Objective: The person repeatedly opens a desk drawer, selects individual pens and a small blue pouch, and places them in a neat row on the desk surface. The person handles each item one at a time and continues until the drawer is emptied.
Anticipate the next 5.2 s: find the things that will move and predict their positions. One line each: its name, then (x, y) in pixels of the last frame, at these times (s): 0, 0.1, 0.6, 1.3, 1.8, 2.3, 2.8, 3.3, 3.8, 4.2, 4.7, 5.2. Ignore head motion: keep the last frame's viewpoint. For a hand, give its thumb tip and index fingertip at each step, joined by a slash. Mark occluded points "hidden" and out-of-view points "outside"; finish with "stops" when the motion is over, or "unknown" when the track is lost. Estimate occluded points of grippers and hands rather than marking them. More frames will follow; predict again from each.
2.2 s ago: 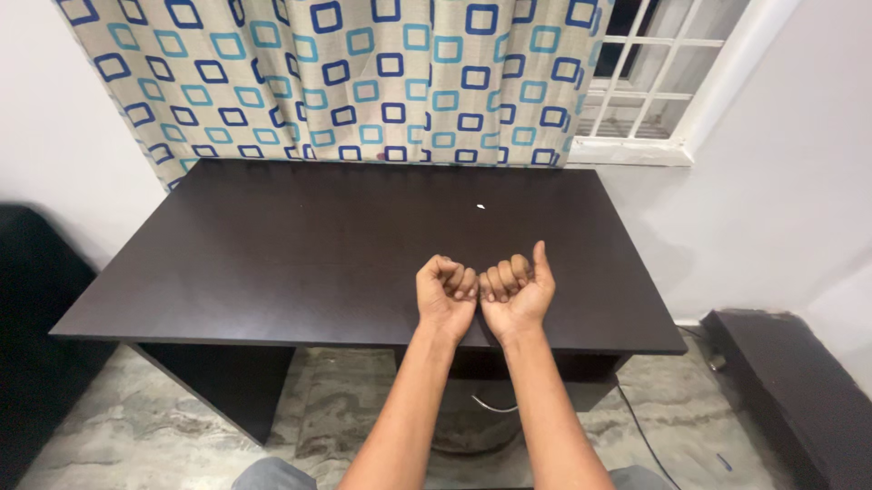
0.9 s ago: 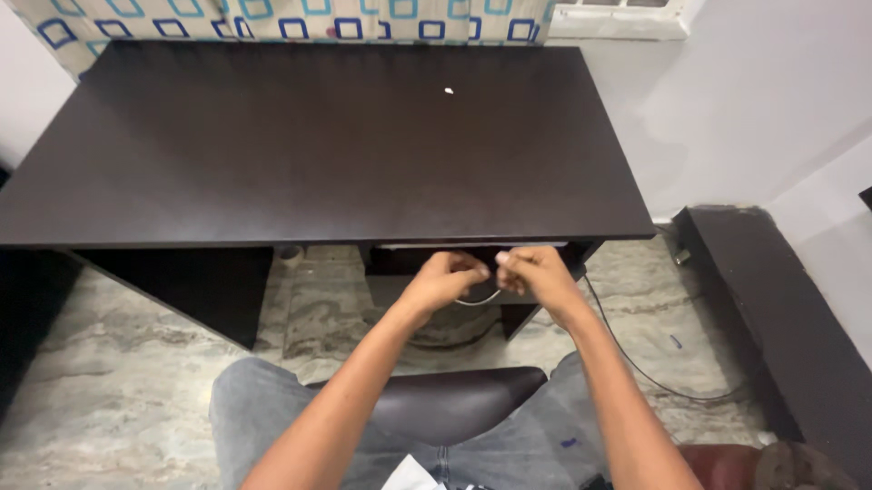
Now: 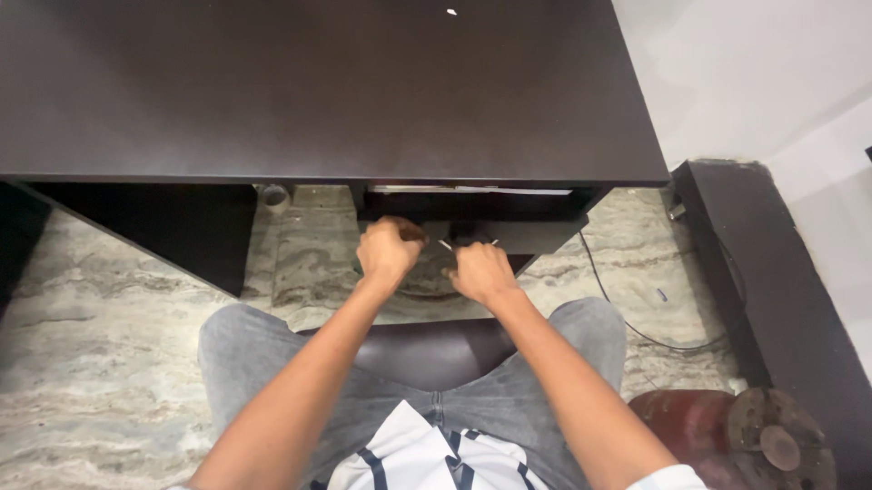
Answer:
dark desk drawer with metal handle: (471, 233) (473, 234) (480, 265) (461, 274) stops
translucent blue pen: hidden hidden hidden hidden hidden (452, 234) (452, 107) (419, 36) outside outside stops
left hand: (424, 236)/(420, 231) (427, 225)/(413, 227) (439, 262)/(428, 258) (421, 250)/(418, 244) (416, 238)/(424, 225) (412, 220)/(410, 218) (402, 104)/(400, 99) (375, 42)/(372, 34) outside outside (408, 67)/(408, 59) (466, 195)/(471, 191)
right hand: (448, 274)/(464, 266) (450, 278)/(464, 268) (455, 306)/(471, 306) (456, 259)/(466, 248) (486, 257)/(484, 255) (490, 246)/(494, 248) (495, 128)/(495, 115) (457, 52)/(461, 42) (438, 0)/outside outside (425, 67)/(426, 62) (483, 199)/(480, 191)

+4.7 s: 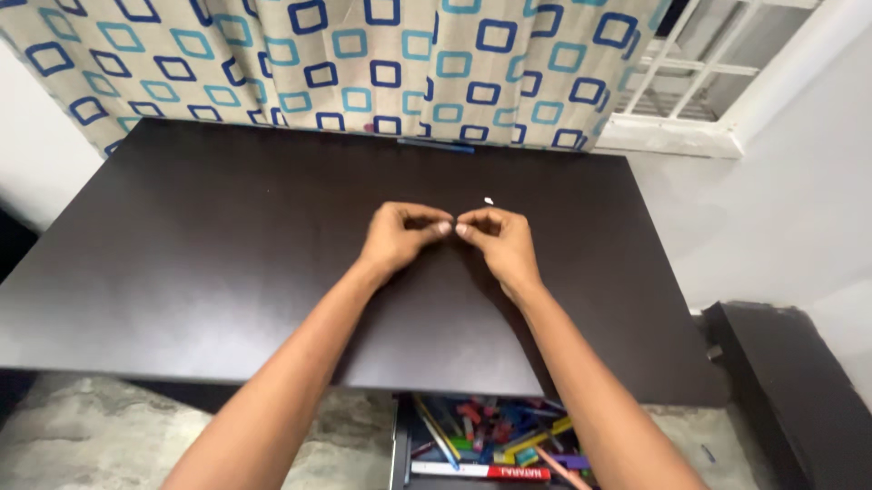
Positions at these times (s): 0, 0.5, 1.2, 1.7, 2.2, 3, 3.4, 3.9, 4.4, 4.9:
pink-white pen with blue cap: hidden hidden hidden hidden (499, 414) (461, 251) (447, 181) (437, 158) (437, 162) (441, 155)
left hand: (445, 227)/(446, 217) (505, 383)/(510, 374) (461, 414)/(470, 406) (465, 405)/(469, 395) (473, 431)/(477, 398) (420, 251)/(415, 236) (410, 187)/(405, 162) (407, 172)/(398, 143) (415, 175)/(397, 136) (444, 260)/(443, 243)
right hand: (462, 227)/(462, 222) (523, 381)/(519, 370) (525, 432)/(511, 419) (503, 411)/(487, 407) (516, 413)/(515, 402) (491, 253)/(496, 238) (488, 186)/(490, 176) (476, 162)/(480, 154) (473, 165)/(479, 161) (461, 234)/(466, 234)

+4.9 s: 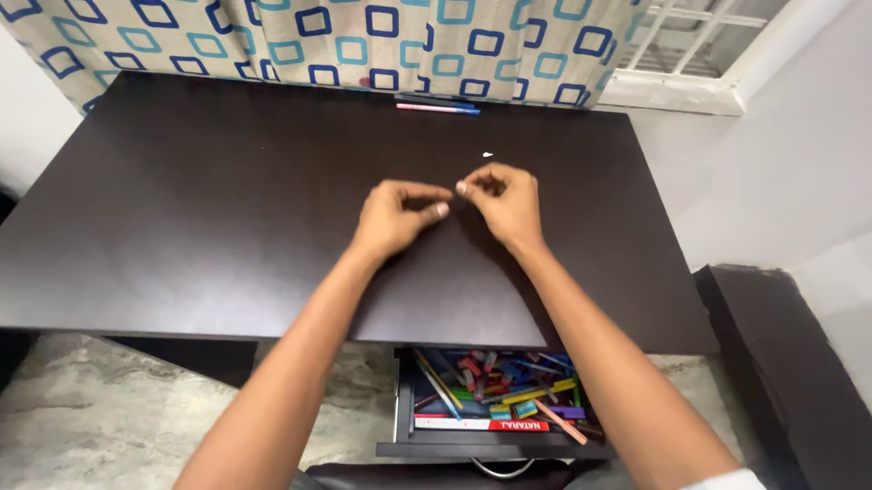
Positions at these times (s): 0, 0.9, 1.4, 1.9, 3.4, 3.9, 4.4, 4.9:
peach pen: (560, 422) (558, 392) (551, 374) (534, 377) (438, 112) stops
left hand: (444, 209)/(443, 193) (510, 381)/(515, 368) (526, 358)/(528, 343) (503, 377)/(506, 361) (417, 134)/(388, 90) (422, 145)/(418, 124) (503, 316)/(508, 308) (481, 367)/(485, 352)
right hand: (461, 184)/(467, 184) (558, 383)/(556, 371) (550, 374)/(558, 370) (559, 389)/(559, 371) (473, 117)/(481, 112) (475, 155)/(475, 147) (517, 330)/(511, 318) (550, 364)/(544, 352)

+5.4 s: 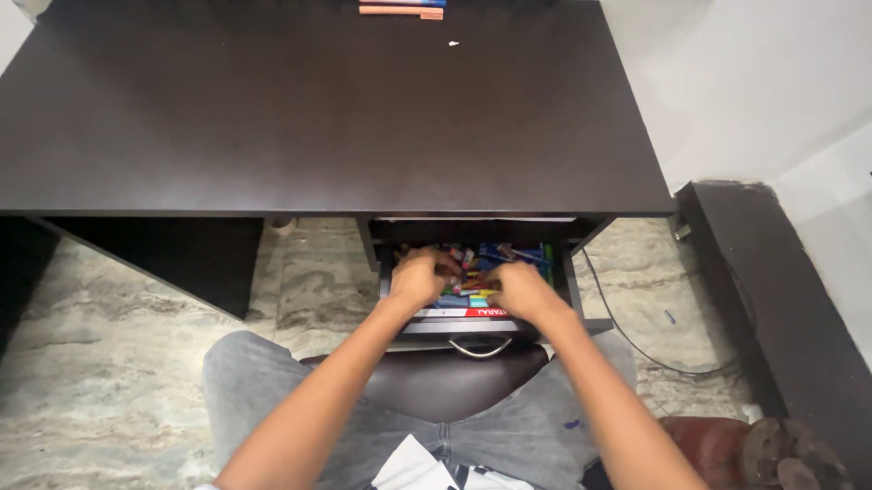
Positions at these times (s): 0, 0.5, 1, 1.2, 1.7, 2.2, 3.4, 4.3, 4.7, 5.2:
yellow pen: (480, 293) (496, 270) (509, 207) (457, 137) (406, 43) outside (407, 3) stops
left hand: (452, 283)/(456, 271) (455, 286)/(473, 262) (441, 222)/(458, 223) (400, 150)/(408, 140) (359, 54)/(356, 38) (367, 4)/outside (370, 20)/(360, 9) (448, 280)/(447, 269) (463, 300)/(465, 289) (477, 288)/(470, 271)
right hand: (493, 299)/(486, 283) (498, 275)/(494, 266) (553, 197)/(550, 176) (512, 141)/(504, 131) (454, 59)/(458, 54) (449, 13)/(456, 8) (429, 66)/(430, 43) (491, 278)/(485, 263) (540, 302)/(541, 290) (538, 287)/(536, 289)

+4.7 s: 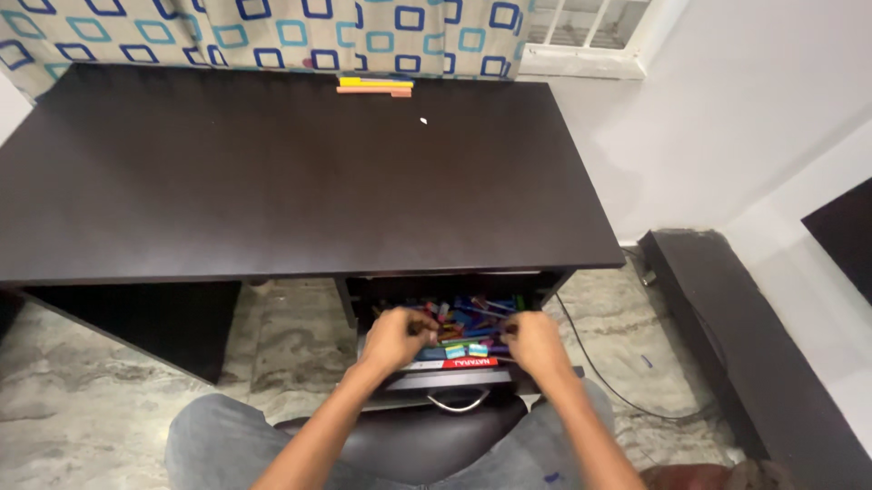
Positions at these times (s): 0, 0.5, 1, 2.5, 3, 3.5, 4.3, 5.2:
clear pen with blue cap: hidden hidden (466, 313) (373, 94) (369, 77) (371, 88) stops
left hand: (433, 338)/(435, 327) (449, 327)/(442, 311) (439, 316)/(437, 296) (345, 111)/(335, 92) (346, 104)/(336, 76) (354, 102)/(332, 72) (385, 186)/(384, 176) (420, 362)/(424, 332)
right hand: (507, 337)/(508, 325) (506, 323)/(505, 325) (487, 325)/(490, 311) (415, 110)/(417, 104) (413, 92)/(415, 85) (416, 93)/(419, 84) (404, 194)/(406, 189) (499, 359)/(497, 337)

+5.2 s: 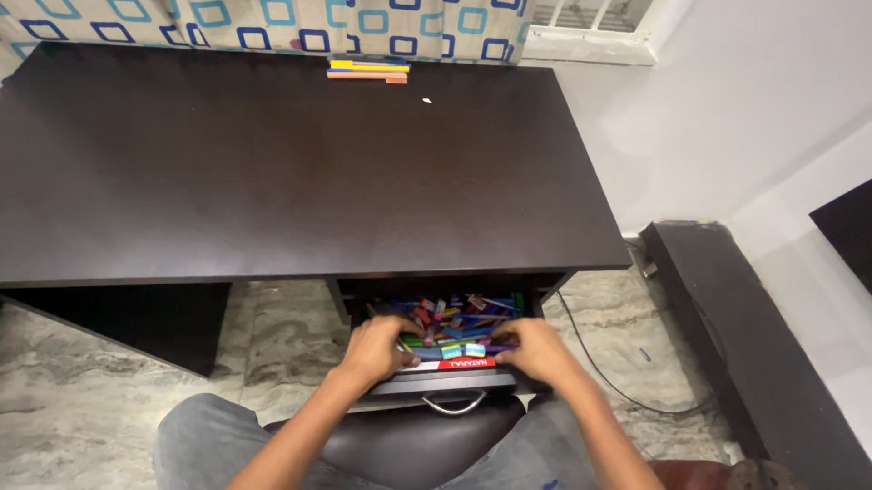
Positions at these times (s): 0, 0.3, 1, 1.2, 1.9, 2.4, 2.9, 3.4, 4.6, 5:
bright green pen: (431, 342) (441, 336) (430, 322) (433, 326) (435, 313) (417, 225) (380, 126) (369, 47) stops
left hand: (417, 361)/(422, 329) (426, 344)/(426, 324) (409, 328)/(414, 315) (407, 328)/(416, 316) (405, 308)/(399, 296) (370, 225)/(366, 215) (342, 135)/(337, 114) (331, 61)/(324, 35) (339, 80)/(330, 57) (364, 142)/(367, 135)
right hand: (499, 358)/(497, 335) (468, 345)/(468, 324) (461, 324)/(463, 318) (465, 324)/(461, 321) (469, 312)/(459, 300) (469, 234)/(470, 222) (424, 143)/(425, 130) (401, 77)/(418, 50) (396, 70)/(398, 76) (417, 127)/(402, 156)

